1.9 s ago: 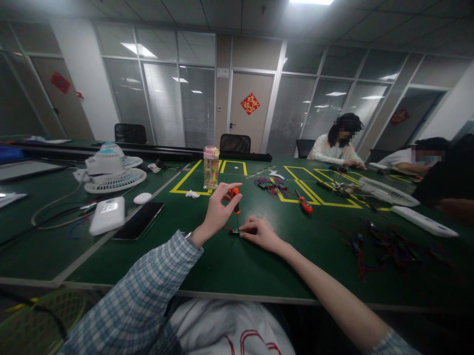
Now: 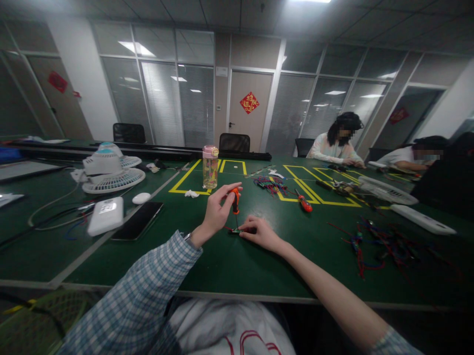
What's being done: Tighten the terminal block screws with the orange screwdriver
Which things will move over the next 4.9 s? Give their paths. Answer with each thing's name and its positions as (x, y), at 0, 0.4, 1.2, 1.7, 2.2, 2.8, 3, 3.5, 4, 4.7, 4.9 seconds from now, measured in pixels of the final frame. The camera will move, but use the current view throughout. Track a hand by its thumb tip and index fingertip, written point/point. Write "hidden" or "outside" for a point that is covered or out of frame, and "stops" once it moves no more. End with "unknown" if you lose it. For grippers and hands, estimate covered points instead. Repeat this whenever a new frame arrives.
left hand: (234, 193)/(241, 185) (241, 196)/(242, 187) (240, 196)/(244, 188) (240, 198)/(243, 185) (240, 197)/(243, 185) (240, 197)/(242, 186) (240, 197)/(244, 187) (242, 198)/(245, 188) (240, 196)/(242, 186) stops

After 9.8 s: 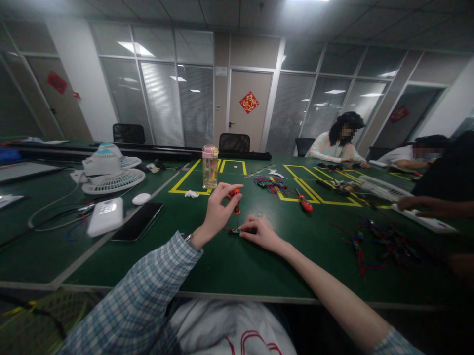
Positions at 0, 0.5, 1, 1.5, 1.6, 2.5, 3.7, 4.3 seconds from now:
left hand: (240, 195)/(243, 187) (235, 193)/(241, 184) (235, 193)/(241, 185) (235, 192)/(241, 185) (238, 194)/(242, 188) (231, 191)/(239, 183) (232, 191)/(238, 182) (238, 194)/(240, 187)

